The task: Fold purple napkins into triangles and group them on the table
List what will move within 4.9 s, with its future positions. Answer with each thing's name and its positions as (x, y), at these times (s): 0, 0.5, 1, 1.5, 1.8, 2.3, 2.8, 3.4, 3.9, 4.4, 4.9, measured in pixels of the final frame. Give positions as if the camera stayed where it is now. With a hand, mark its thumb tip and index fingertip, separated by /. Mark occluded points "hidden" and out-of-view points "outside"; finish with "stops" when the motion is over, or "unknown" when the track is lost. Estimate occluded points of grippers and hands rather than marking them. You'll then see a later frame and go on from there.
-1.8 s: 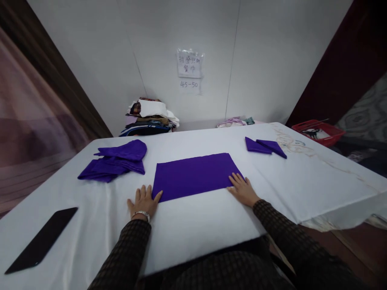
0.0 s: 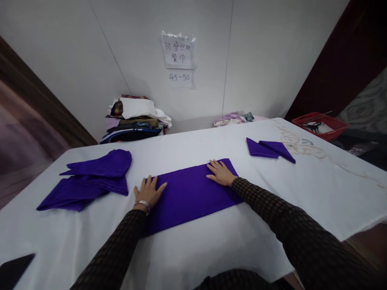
purple cloth napkin: (190, 193) (190, 193) (190, 193) (190, 193) (190, 193) (190, 193) (190, 193) (190, 193) (190, 193) (190, 193) (199, 220)
right hand: (207, 177)/(206, 166) (212, 171)/(212, 163) (199, 183)/(198, 171) (199, 184)/(198, 172) unknown

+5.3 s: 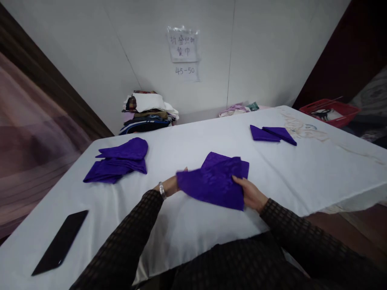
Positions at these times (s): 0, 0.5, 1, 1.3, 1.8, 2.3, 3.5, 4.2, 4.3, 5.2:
purple cloth napkin: (218, 181) (224, 178) stops
left hand: (190, 167)/(200, 182) (208, 172)/(205, 177) (205, 170)/(202, 175) (205, 170)/(202, 175) (204, 169)/(203, 172) (209, 162)/(207, 161) (206, 160)/(206, 159) (223, 176)/(220, 165) (223, 176)/(220, 165) unknown
right hand: (231, 178)/(226, 181) (239, 172)/(236, 173) (245, 170)/(244, 169) (246, 170)/(248, 173) (245, 169)/(249, 173) (246, 166)/(249, 169) (246, 168)/(250, 171) (231, 176)/(230, 164) (233, 174)/(233, 162) (234, 174)/(234, 162)

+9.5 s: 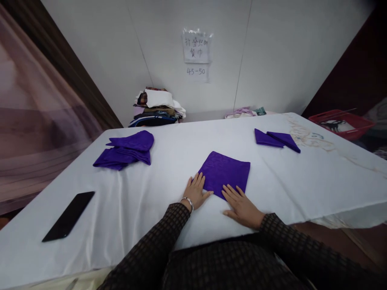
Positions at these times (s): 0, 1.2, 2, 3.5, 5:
left hand: (212, 192)/(206, 177) (239, 211)/(234, 186) (242, 227)/(242, 204) (204, 188)/(202, 177) (196, 184)/(206, 180)
right hand: (224, 213)/(220, 192) (237, 197)/(229, 181) (238, 179)/(238, 167) unknown

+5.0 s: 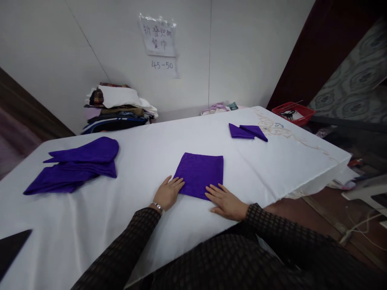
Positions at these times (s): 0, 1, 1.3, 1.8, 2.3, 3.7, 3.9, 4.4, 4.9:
purple cloth napkin: (199, 175) (180, 181) (188, 180) stops
left hand: (175, 190)/(185, 183) (172, 211)/(178, 202) (203, 204)/(203, 202) (193, 171)/(192, 166) (203, 166)/(197, 158) (200, 164)/(194, 156) (198, 163)/(193, 156) (196, 163)/(193, 156) (208, 172)/(204, 162)
right hand: (211, 212)/(204, 194) (212, 190)/(204, 188) (220, 172)/(213, 169) (205, 182)/(202, 170) (203, 180)/(204, 168) (212, 180)/(212, 169) (197, 175)/(199, 162) (209, 176)/(209, 163) (211, 178)/(211, 164)

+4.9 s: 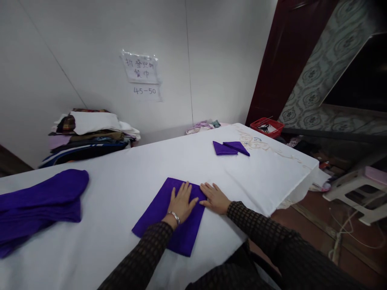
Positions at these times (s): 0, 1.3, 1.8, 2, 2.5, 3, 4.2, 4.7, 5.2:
purple cloth napkin: (173, 214) (173, 214) (173, 214) (173, 214) (173, 214) (173, 214) (180, 216) (192, 206) (193, 205)
left hand: (196, 197)/(192, 186) (207, 261)/(202, 230) unknown
right hand: (199, 204)/(199, 187) (204, 185)/(203, 178) (185, 211)/(185, 193) (190, 198)/(190, 183) (206, 189)/(206, 188) (208, 191)/(210, 191) (208, 191)/(210, 193) (208, 177)/(208, 177) (198, 217)/(191, 203)

